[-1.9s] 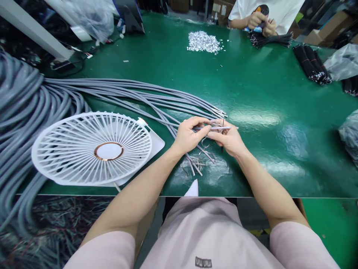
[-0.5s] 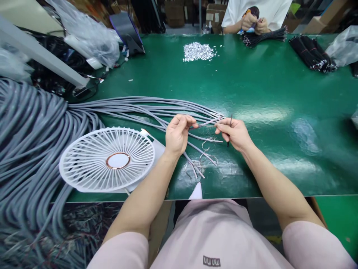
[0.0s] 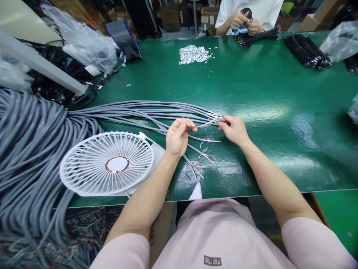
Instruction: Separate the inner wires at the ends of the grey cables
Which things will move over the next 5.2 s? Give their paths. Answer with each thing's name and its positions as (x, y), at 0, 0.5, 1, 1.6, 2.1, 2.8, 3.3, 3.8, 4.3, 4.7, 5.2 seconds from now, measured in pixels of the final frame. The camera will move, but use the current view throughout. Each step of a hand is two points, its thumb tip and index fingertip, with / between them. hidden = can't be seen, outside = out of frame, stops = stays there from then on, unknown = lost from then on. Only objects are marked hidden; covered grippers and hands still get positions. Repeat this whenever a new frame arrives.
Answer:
grey cable with stripped end: (197, 128) (196, 131) (201, 134) (202, 134) (203, 135) (203, 134) (203, 134) (202, 134) (202, 134) (203, 134) (205, 135)
thin dark metal pick: (228, 123) (229, 122) (226, 126) (221, 133) (220, 134) (218, 134) (219, 134) (217, 134) (220, 133) (217, 134) (217, 134)
left hand: (183, 119)/(186, 127) (188, 121)/(191, 128) (202, 134)/(204, 138) (205, 136)/(204, 136) (206, 135)/(205, 137) (205, 135)/(203, 134) (205, 135)/(203, 135) (205, 135)/(203, 135) (205, 135)/(203, 135) (205, 135)/(203, 134) (209, 136)/(209, 135)
right hand: (222, 123)/(219, 126) (220, 123)/(217, 123) (219, 128)/(215, 126) (218, 133)/(211, 132) (216, 134)/(210, 132) (213, 133)/(207, 131) (214, 133)/(208, 132) (212, 134)/(206, 132) (216, 133)/(209, 132) (213, 134)/(207, 133) (212, 133)/(207, 132)

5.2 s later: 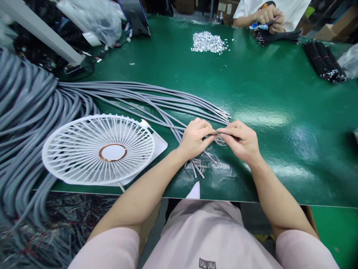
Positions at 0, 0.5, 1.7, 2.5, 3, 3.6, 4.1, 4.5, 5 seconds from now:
grey cable with stripped end: (214, 134) (205, 126) (198, 127) (197, 125) (204, 149) stops
thin dark metal pick: (228, 135) (233, 131) (227, 135) (240, 129) (238, 119) (239, 120) (249, 116) (256, 113) (253, 113)
left hand: (217, 135)/(217, 134) (206, 123)/(203, 124) (197, 114)/(198, 120) (193, 112)/(191, 118) (201, 119)/(209, 130) (203, 128)/(204, 128) (209, 125)/(209, 123) (214, 125)/(212, 119) (216, 126)/(213, 124)
right hand: (222, 134)/(217, 132) (224, 129)/(221, 131) (221, 133)/(221, 141) (237, 131)/(235, 137) (237, 120)/(232, 121) (239, 120)/(234, 121) (249, 114)/(243, 114) (258, 109)/(251, 107) (252, 110)/(246, 111)

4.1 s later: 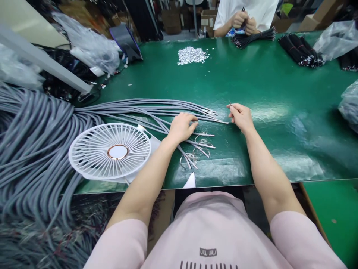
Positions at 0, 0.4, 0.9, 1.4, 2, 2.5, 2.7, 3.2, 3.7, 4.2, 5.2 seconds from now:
grey cable with stripped end: (205, 119) (205, 119) (205, 120) (204, 114) (206, 120) (198, 108) (199, 110) (202, 110) (205, 112) (204, 110) (207, 118)
thin dark metal pick: (231, 109) (237, 106) (234, 106) (226, 110) (225, 110) (222, 111) (222, 112) (221, 110) (222, 111) (206, 131) (213, 119)
left hand: (197, 123)/(198, 121) (203, 122)/(201, 118) (203, 122)/(202, 122) (203, 114)/(201, 118) (206, 121)/(203, 123) (196, 109)/(199, 114) (197, 109)/(201, 113) (201, 110)/(206, 111) (203, 113)/(208, 113) (202, 111)/(205, 118) (205, 116)/(206, 124)
right hand: (230, 108)/(226, 108) (236, 102)/(232, 101) (232, 104)/(229, 105) (227, 111)/(222, 112) (226, 112)/(222, 111) (223, 113)/(219, 112) (222, 112)/(219, 112) (221, 112)/(215, 109) (221, 112)/(215, 110) (208, 130)/(204, 135) (210, 123)/(208, 128)

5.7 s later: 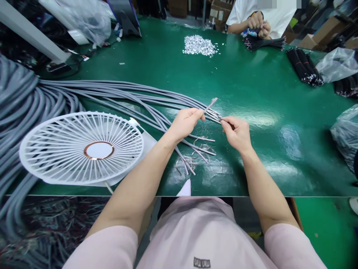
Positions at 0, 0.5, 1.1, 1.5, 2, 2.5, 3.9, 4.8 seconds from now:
grey cable with stripped end: (205, 111) (209, 118) (213, 118) (214, 119) (215, 122) (214, 124) (216, 125) (213, 117)
thin dark metal pick: (223, 121) (222, 120) (238, 121) (235, 122) (232, 123) (221, 130) (230, 125) (228, 125)
left hand: (204, 111)/(204, 122) (209, 117)/(207, 128) (212, 118)/(210, 126) (214, 120)/(214, 123) (216, 123)/(213, 127) (214, 124)/(209, 132) (218, 127)/(212, 129) (211, 119)/(214, 120)
right hand: (223, 121)/(218, 124) (220, 122)/(215, 124) (238, 122)/(233, 125) (237, 124)/(232, 128) (233, 124)/(229, 129) (219, 129)/(218, 135) (229, 125)/(230, 131) (226, 125)/(225, 130)

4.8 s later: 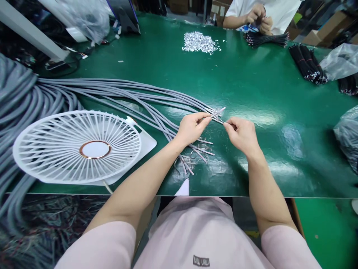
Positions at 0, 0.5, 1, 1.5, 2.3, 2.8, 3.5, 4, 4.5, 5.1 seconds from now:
grey cable with stripped end: (212, 116) (211, 115) (211, 114) (211, 114) (210, 113) (213, 121) (210, 135) (205, 110) (208, 113) (211, 119)
thin dark metal pick: (227, 124) (226, 124) (225, 123) (225, 124) (226, 133) (203, 141) (223, 121) (222, 121) (221, 120) (219, 126)
left hand: (210, 118)/(213, 119) (210, 117)/(212, 118) (210, 116)/(212, 117) (210, 116)/(212, 116) (211, 115)/(211, 114) (213, 121)/(212, 124) (211, 136)/(209, 134) (205, 110)/(203, 118) (207, 112)/(205, 120) (210, 120)/(209, 121)
right hand: (226, 124)/(224, 129) (224, 124)/(225, 131) (223, 124)/(224, 130) (221, 124)/(223, 130) (218, 122)/(218, 126) (208, 137)/(209, 143) (223, 121)/(220, 127) (222, 122)/(220, 127) (220, 121)/(219, 126) (214, 126)/(216, 131)

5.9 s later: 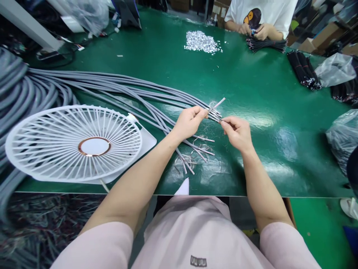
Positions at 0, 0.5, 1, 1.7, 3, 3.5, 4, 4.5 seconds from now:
grey cable with stripped end: (209, 111) (211, 116) (209, 114) (211, 116) (212, 121) stops
thin dark metal pick: (223, 121) (221, 122) (228, 123) (212, 138) (208, 140) (233, 122) stops
left hand: (207, 110)/(206, 120) (210, 114)/(208, 123) (208, 113)/(207, 122) (210, 115)/(207, 124) (213, 121)/(208, 128) (212, 119)/(210, 124) (214, 119)/(212, 123) (216, 119)/(212, 123)
right hand: (222, 122)/(220, 127) (218, 123)/(217, 127) (227, 123)/(226, 128) (214, 135)/(210, 138) (210, 139)/(203, 140) (232, 124)/(228, 125) stops

